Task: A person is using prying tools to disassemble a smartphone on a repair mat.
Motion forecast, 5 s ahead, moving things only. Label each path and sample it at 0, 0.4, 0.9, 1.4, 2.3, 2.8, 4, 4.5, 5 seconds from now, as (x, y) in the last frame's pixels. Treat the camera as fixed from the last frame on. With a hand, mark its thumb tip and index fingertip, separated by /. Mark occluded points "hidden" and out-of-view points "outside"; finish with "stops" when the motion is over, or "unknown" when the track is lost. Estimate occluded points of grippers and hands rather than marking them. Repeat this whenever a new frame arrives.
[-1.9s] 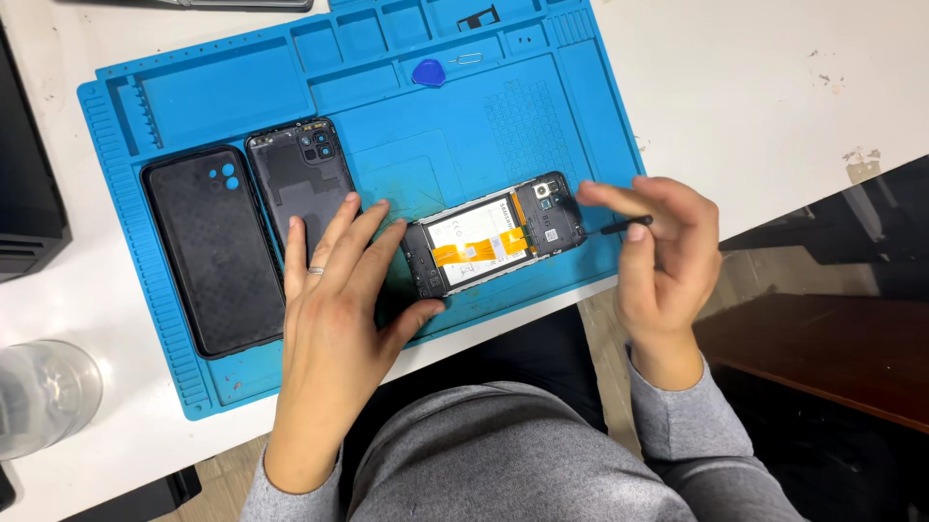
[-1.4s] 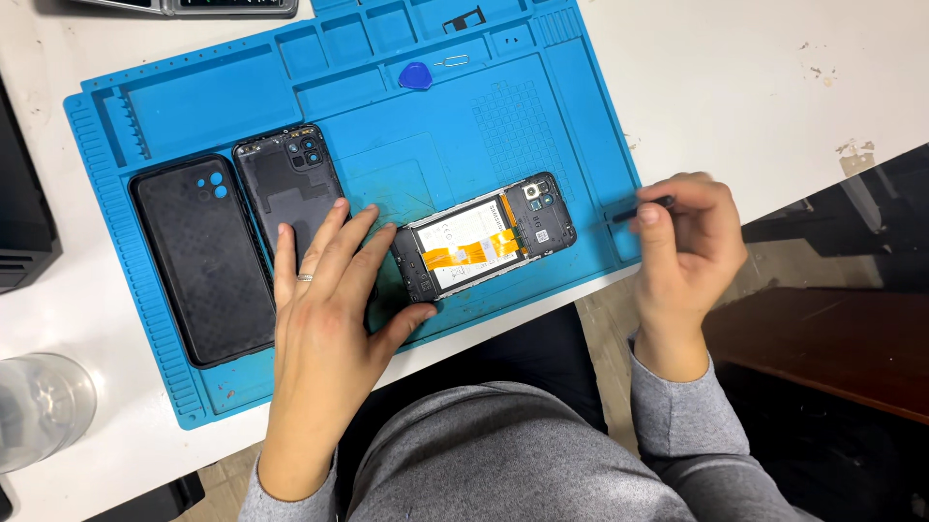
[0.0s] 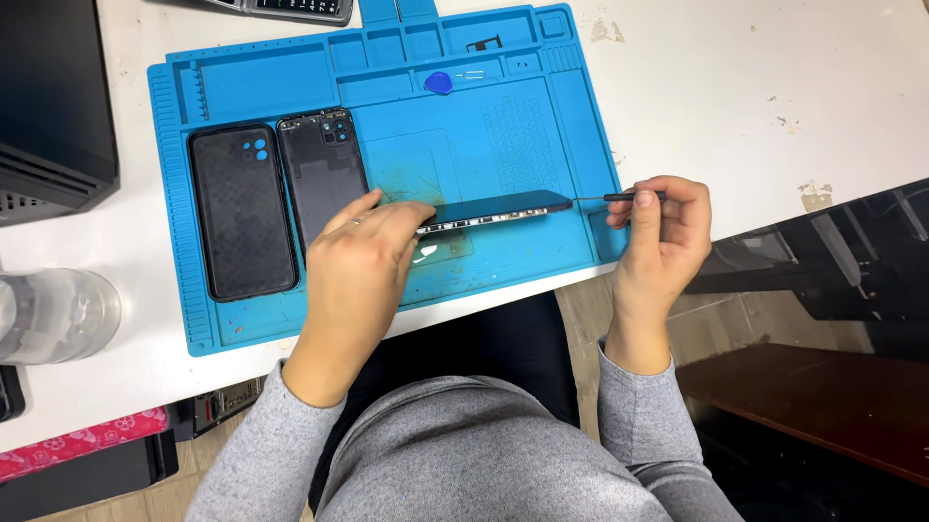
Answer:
opened smartphone with exposed battery: (483, 212) (483, 201) (479, 205) (478, 202) (489, 219) (488, 217) (473, 226) (479, 229) (478, 232)
small black screwdriver: (620, 196) (593, 183) (591, 204) (595, 211) hidden hidden (612, 208) (617, 213) (596, 210)
left hand: (414, 232)/(436, 214) (417, 224)/(428, 210) (424, 241)/(419, 215) (421, 249)/(419, 221) (433, 258)/(435, 226) (432, 261)/(433, 228) (447, 248)/(434, 229) (443, 245)/(432, 205) (450, 282)/(426, 204)
right hand: (651, 186)/(645, 187) (608, 190)/(611, 188) (581, 203)/(584, 195) (583, 203)/(582, 191) (585, 232)/(600, 216) (585, 228)/(599, 210) (620, 212)/(619, 206) (622, 213)/(624, 205) (619, 195)/(598, 203)

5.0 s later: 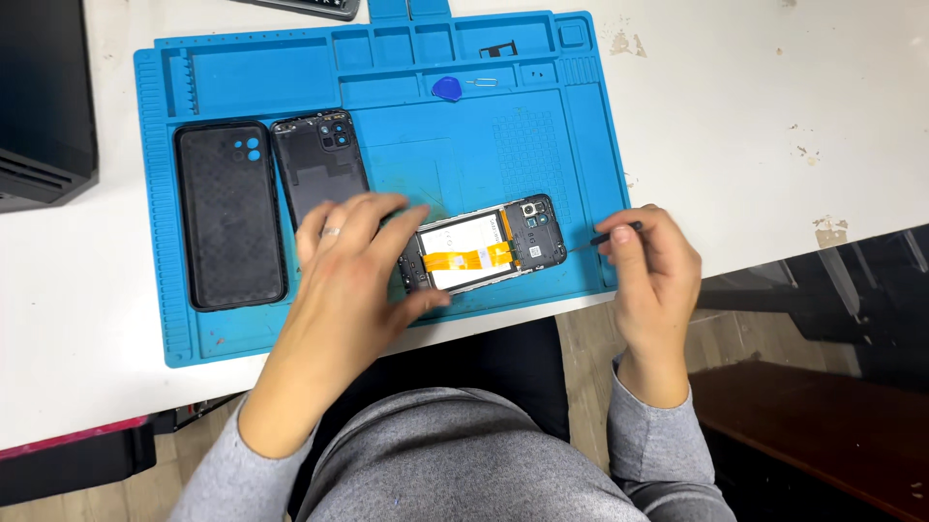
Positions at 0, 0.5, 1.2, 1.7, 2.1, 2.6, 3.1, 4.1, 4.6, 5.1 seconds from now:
small black screwdriver: (607, 236) (597, 243) (592, 231) (591, 233) (599, 235) (591, 248) (591, 243) (579, 250) (582, 248) (586, 242)
left hand: (448, 302)/(429, 220) (438, 314)/(406, 229) unknown
right hand: (633, 224)/(609, 230) (613, 230)/(596, 237) (597, 217)/(592, 229) (587, 230)/(586, 236) (609, 228)/(603, 230) (601, 237)/(597, 241) (600, 233)/(598, 234) (592, 239)/(583, 241) (605, 236)/(580, 221) (601, 236)/(597, 238)

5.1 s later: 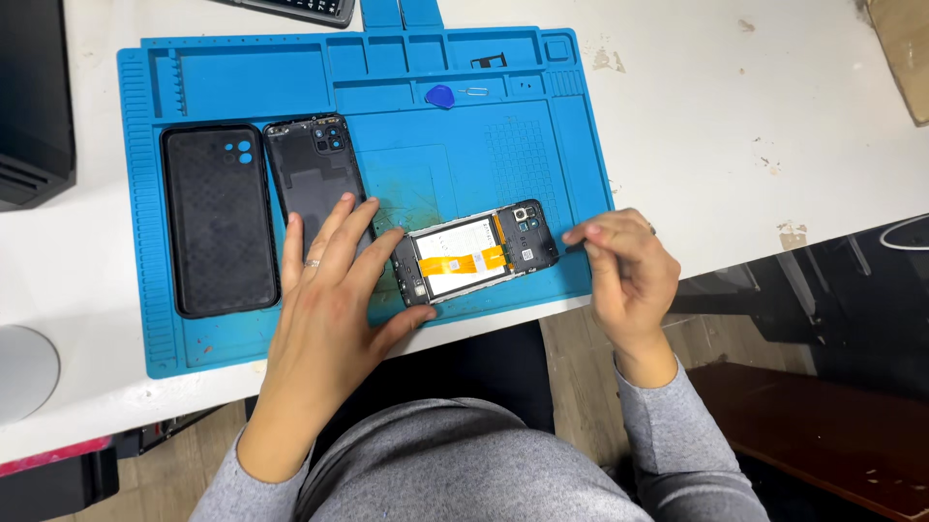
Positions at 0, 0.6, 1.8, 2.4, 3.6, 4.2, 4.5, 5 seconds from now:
small black screwdriver: (578, 244) (577, 241) (569, 246) (576, 247) (577, 245) (579, 245) (570, 248) (579, 262)
right hand: (592, 237)/(588, 239) (577, 231)/(599, 224) (587, 243)/(584, 230) (597, 244)/(596, 233) (585, 241)/(601, 232) (589, 242)/(602, 237) (591, 249)/(593, 233) (599, 262)/(621, 250)

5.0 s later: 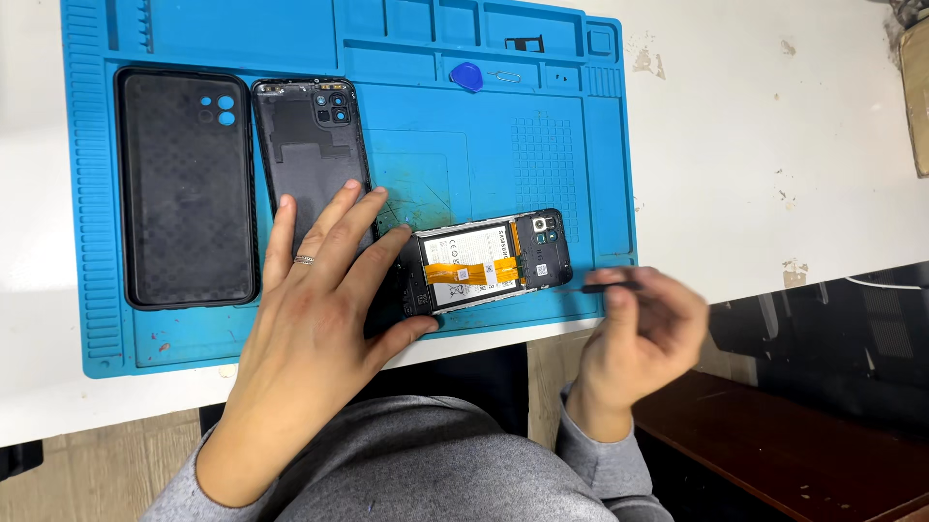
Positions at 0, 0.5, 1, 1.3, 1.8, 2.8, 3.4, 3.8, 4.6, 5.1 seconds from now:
small black screwdriver: (602, 287) (584, 282) (580, 282) (583, 277) (577, 281) stops
right hand: (626, 292)/(650, 280) (605, 283)/(627, 282) (602, 283)/(626, 280) (597, 277)/(618, 274) (596, 283)/(611, 276) (591, 277)/(586, 267) (608, 275)/(618, 269) (611, 283)/(613, 272) (598, 280)/(598, 259) (547, 298)/(511, 289)

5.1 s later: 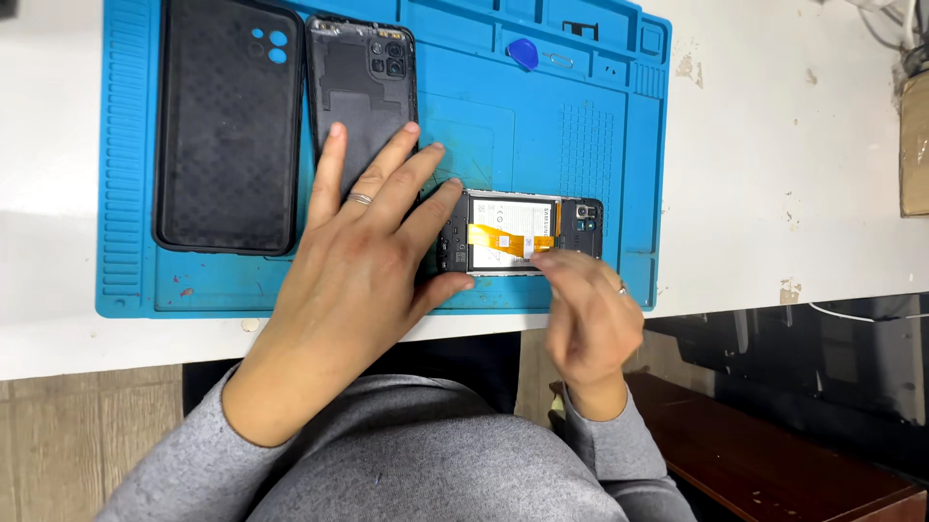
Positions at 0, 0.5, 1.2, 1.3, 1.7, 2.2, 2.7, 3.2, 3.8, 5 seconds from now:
opened smartphone with exposed battery: (523, 233) (523, 233) (523, 233) (523, 233) (523, 233) (523, 232) (526, 219) (542, 208) (541, 205) (513, 198)
small black screwdriver: (610, 265) (619, 263) (647, 225) (641, 222) (648, 224) (655, 226) (651, 213) (665, 249) (634, 264) (582, 294)
left hand: (471, 282)/(454, 191) (470, 282)/(455, 193) (474, 275)/(461, 183) (477, 275)/(462, 181) (476, 271)/(459, 182) (471, 276)/(459, 184) (455, 237)/(477, 165) (493, 230)/(539, 155) (501, 177)/(547, 139) (496, 286)/(507, 224)
right hand: (577, 285)/(545, 273) (642, 278)/(646, 267) (692, 231)/(678, 227) (679, 224)/(665, 221) (691, 215)/(676, 212) (702, 218)/(685, 217) (692, 199)/(671, 205) (714, 240)/(695, 239) (659, 248)/(644, 254) (617, 294)/(595, 284)

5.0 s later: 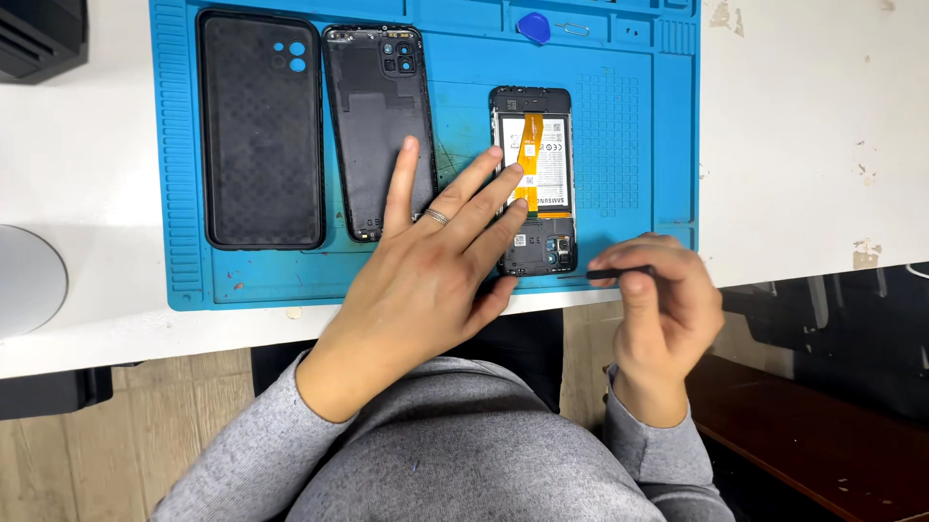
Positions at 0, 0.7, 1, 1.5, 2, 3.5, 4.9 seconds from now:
small black screwdriver: (607, 274) (564, 264) (557, 266) (541, 272) (544, 274) (559, 265) (549, 267)
left hand: (517, 271)/(524, 209) (515, 274)/(516, 210) (516, 274)/(517, 210) (514, 276)/(516, 213) (516, 278)/(516, 214) (516, 287)/(513, 212) (510, 288)/(519, 201)
right hand: (641, 271)/(622, 263) (579, 262)/(569, 258) (573, 260)/(565, 259) (551, 266)/(543, 262) (553, 276)/(534, 266) (569, 261)/(591, 270) (554, 279)/(576, 246)

